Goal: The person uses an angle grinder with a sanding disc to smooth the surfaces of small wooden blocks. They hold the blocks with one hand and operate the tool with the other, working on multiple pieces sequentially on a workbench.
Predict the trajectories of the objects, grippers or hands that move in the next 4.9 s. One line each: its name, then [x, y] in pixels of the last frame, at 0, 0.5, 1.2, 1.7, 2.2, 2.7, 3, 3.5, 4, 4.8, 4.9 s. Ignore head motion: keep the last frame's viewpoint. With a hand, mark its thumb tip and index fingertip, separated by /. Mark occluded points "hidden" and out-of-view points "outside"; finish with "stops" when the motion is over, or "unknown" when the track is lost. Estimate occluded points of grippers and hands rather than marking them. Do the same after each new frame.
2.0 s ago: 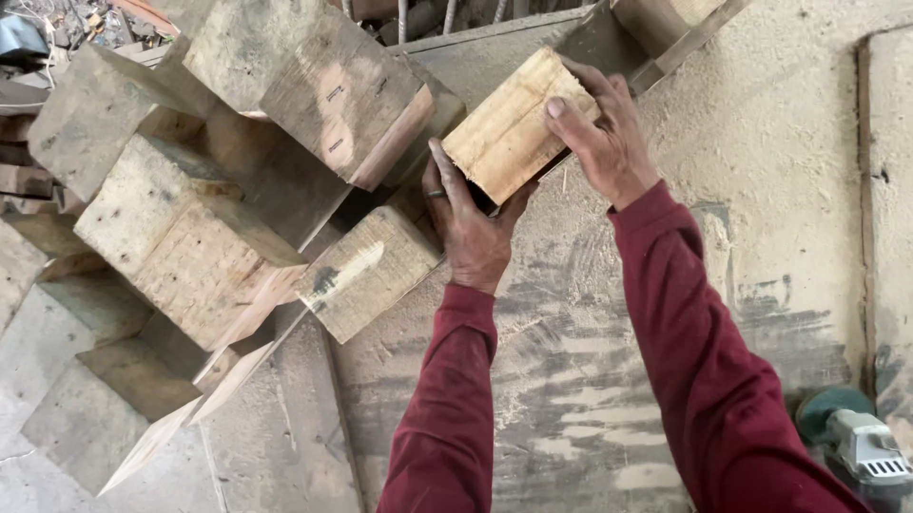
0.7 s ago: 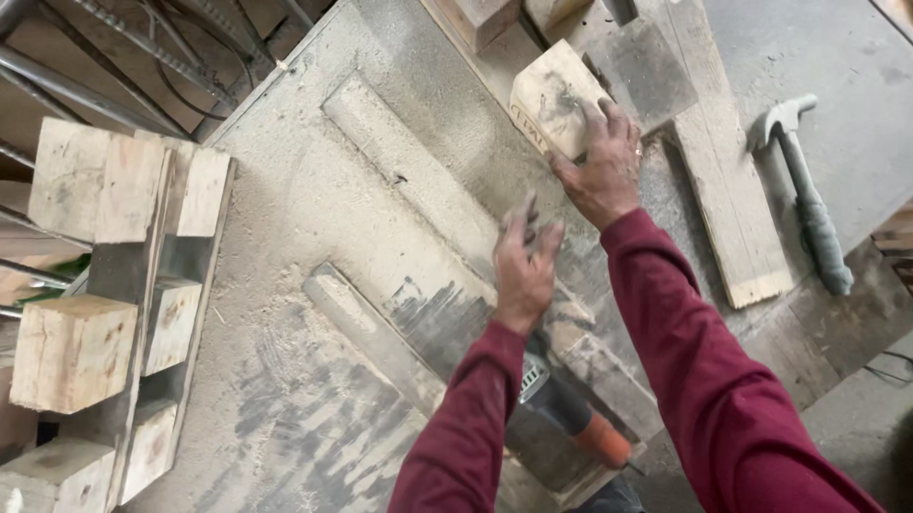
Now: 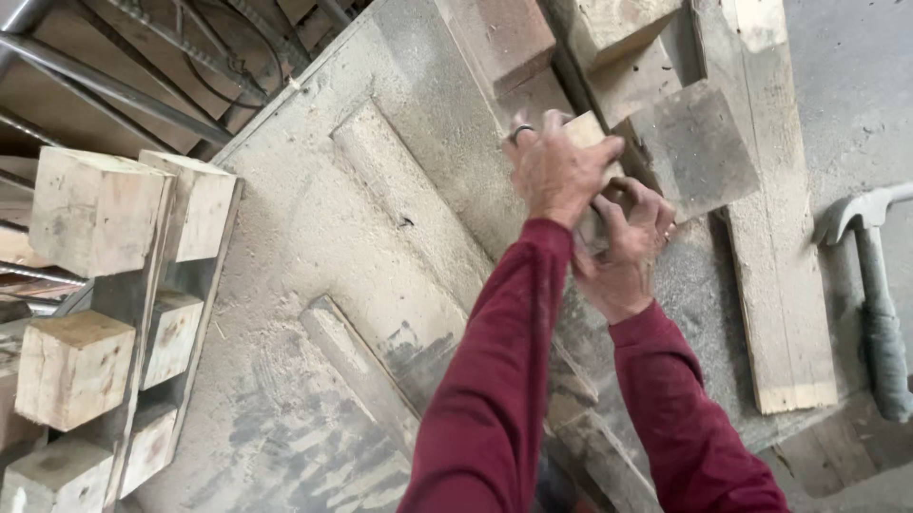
wooden slat with grey, reddish and pale blocks: [511, 54] [481, 80] [377, 386] outside outside outside outside outside outside outside outside
left hand: [617, 137]/[563, 113] [555, 197]/[489, 165] outside outside outside outside outside outside outside outside/[293, 512] outside/[292, 509]
right hand: [556, 225]/[591, 186] [521, 259]/[553, 203] [381, 450]/[392, 400] outside outside outside/[223, 510] outside outside outside [330, 496]/[316, 472] [332, 492]/[319, 468]

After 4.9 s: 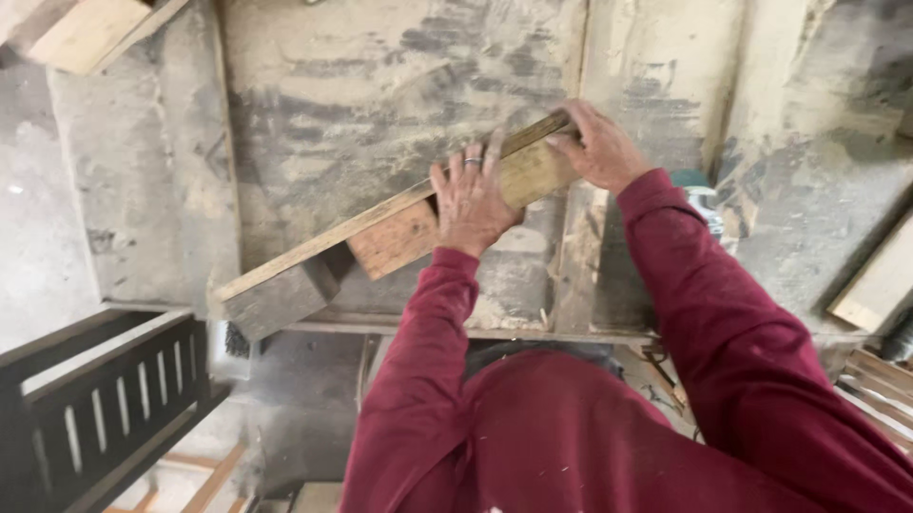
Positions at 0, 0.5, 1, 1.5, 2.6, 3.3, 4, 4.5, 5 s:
wooden slat with grey, reddish and pale blocks: [392, 231] [376, 239] [348, 240] [348, 237] [405, 221] stops
angle grinder with green sanding disc: [700, 214] [700, 214] [700, 214] [700, 214] [700, 214] [699, 241] [382, 318] [363, 301] [339, 303]
left hand: [532, 214]/[498, 130] [359, 270]/[307, 237] [307, 297]/[256, 254] [318, 296]/[247, 251] [547, 220]/[495, 131] [570, 256]/[549, 222] [386, 360]/[394, 322] [403, 435]/[329, 370] [394, 415]/[320, 389]
right hand: [554, 143]/[558, 113] [372, 274]/[336, 237] [306, 258]/[287, 245] [284, 269]/[254, 251] [583, 221]/[612, 170] [675, 267]/[685, 251] [396, 374]/[406, 315] [367, 383]/[368, 320] [340, 367]/[346, 322]

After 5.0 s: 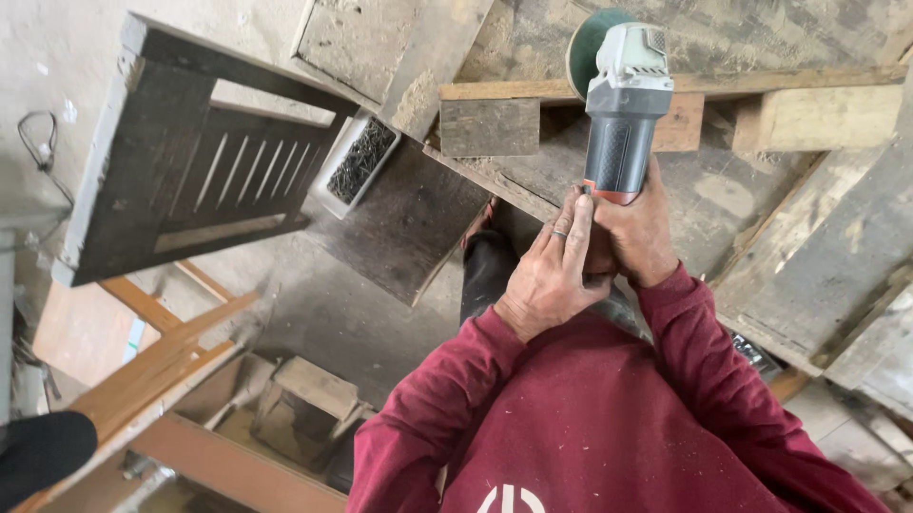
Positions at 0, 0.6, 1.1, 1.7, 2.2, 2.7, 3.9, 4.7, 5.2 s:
angle grinder with green sanding disc: [623, 131] [514, 179] [468, 144] [472, 142] [555, 137] [481, 137] [633, 138] [466, 131] [471, 161]
left hand: [603, 274]/[582, 200] [510, 196]/[524, 190] [481, 144]/[488, 146] [486, 138]/[498, 139] [573, 132]/[579, 137] [493, 134]/[503, 138] [657, 144]/[658, 143] [482, 133]/[492, 143] [487, 159]/[497, 161]
right hand: [587, 197]/[612, 156] [497, 246]/[532, 183] [467, 218]/[497, 138] [470, 214]/[501, 135] [541, 210]/[582, 130] [483, 213]/[514, 126] [607, 208]/[651, 143] [466, 208]/[499, 129] [467, 234]/[496, 157]

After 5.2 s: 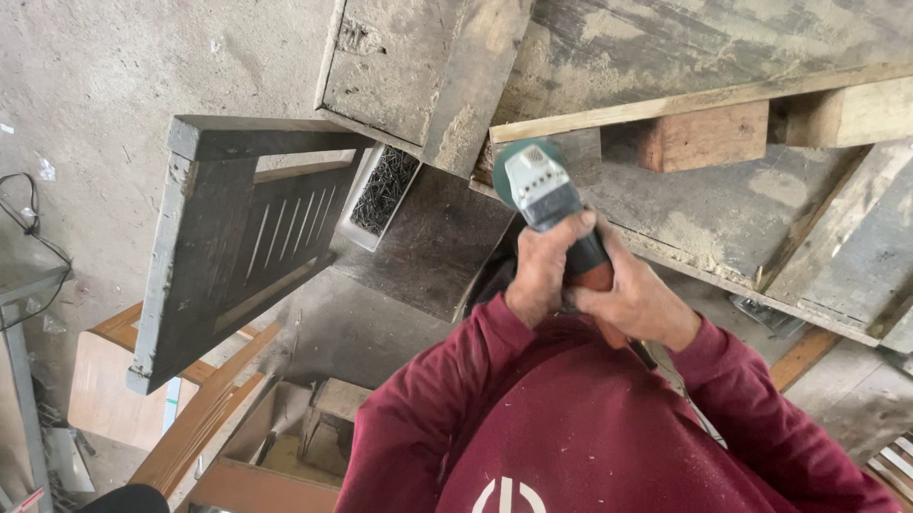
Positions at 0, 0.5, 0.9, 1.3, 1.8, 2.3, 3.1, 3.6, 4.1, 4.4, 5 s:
angle grinder with green sanding disc: [558, 217] [549, 243] [579, 225] [591, 233] [599, 206] [616, 218] [573, 215] [635, 203] [653, 196] [632, 196] [607, 193]
left hand: [582, 218]/[585, 214] [569, 236]/[572, 229] [606, 227]/[606, 222] [622, 234]/[620, 226] [628, 221]/[627, 218] [646, 222]/[643, 216] [601, 216]/[598, 209] [666, 209]/[662, 200] [687, 206]/[681, 201] [665, 201]/[661, 195] [638, 193]/[635, 190]
right hand: [573, 297]/[586, 211] [569, 311]/[573, 224] [592, 301]/[606, 222] [602, 308]/[620, 228] [606, 293]/[625, 223] [621, 297]/[646, 224] [601, 289]/[613, 200] [645, 281]/[671, 195] [653, 277]/[686, 194] [640, 276]/[669, 190] [629, 271]/[645, 185]

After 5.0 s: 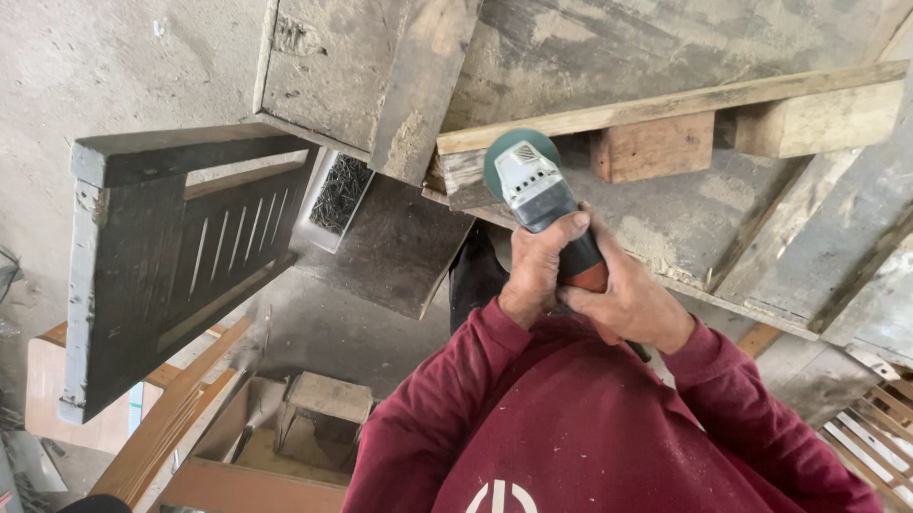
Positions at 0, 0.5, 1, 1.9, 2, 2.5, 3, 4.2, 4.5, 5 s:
angle grinder with green sanding disc: [549, 214] [598, 207] [560, 223] [527, 280] [538, 270] [579, 265] [539, 254] [492, 241] [501, 250] [551, 252]
left hand: [578, 217]/[578, 210] [630, 212]/[626, 205] [590, 231]/[590, 220] [551, 284]/[551, 270] [563, 286]/[562, 270] [607, 275]/[603, 260] [567, 265]/[565, 253] [517, 248]/[520, 238] [527, 264]/[529, 253] [578, 264]/[577, 251]
right hand: [570, 294]/[588, 206] [603, 286]/[633, 201] [573, 303]/[592, 220] [545, 346]/[560, 261] [554, 347]/[570, 263] [589, 336]/[614, 256] [552, 335]/[572, 252] [516, 323]/[528, 238] [530, 334]/[543, 251] [557, 330]/[586, 250]

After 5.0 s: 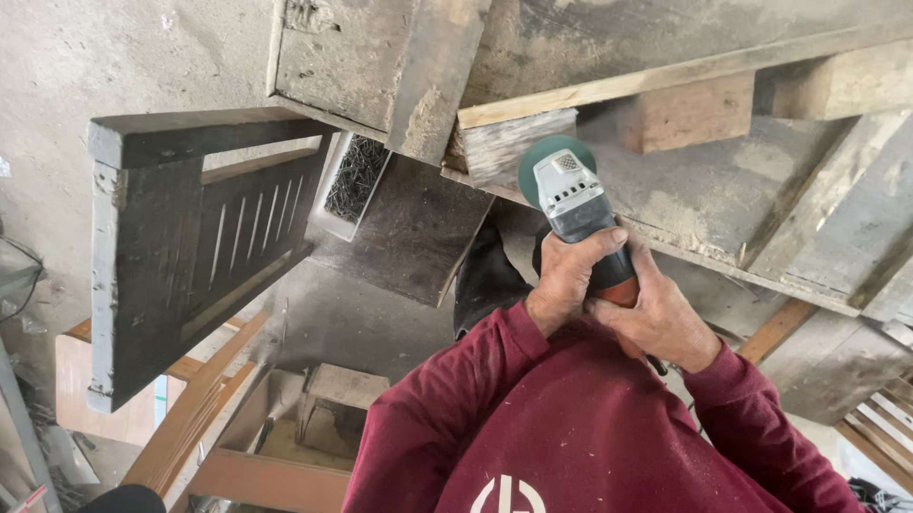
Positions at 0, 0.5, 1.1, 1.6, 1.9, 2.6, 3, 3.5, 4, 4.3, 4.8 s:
angle grinder with green sanding disc: [585, 225] [621, 209] [582, 230] [642, 219] [581, 246] [597, 243] [631, 233] [610, 184] [533, 182] [623, 162] [753, 142]
left hand: [616, 237]/[613, 224] [653, 222]/[650, 212] [613, 242]/[610, 228] [676, 235]/[669, 222] [612, 255]/[604, 235] [628, 251]/[619, 233] [668, 245]/[661, 231] [643, 194]/[640, 188] [563, 186]/[560, 180] [654, 168]/[648, 164] [792, 151]/[778, 148]
right hand: [594, 308]/[623, 222] [617, 294]/[654, 209] [598, 309]/[623, 216] [638, 301]/[676, 220] [598, 317]/[620, 230] [616, 313]/[634, 225] [639, 309]/[669, 229] [617, 272]/[647, 184] [565, 267]/[582, 175] [634, 250]/[670, 156] [763, 233]/[801, 137]

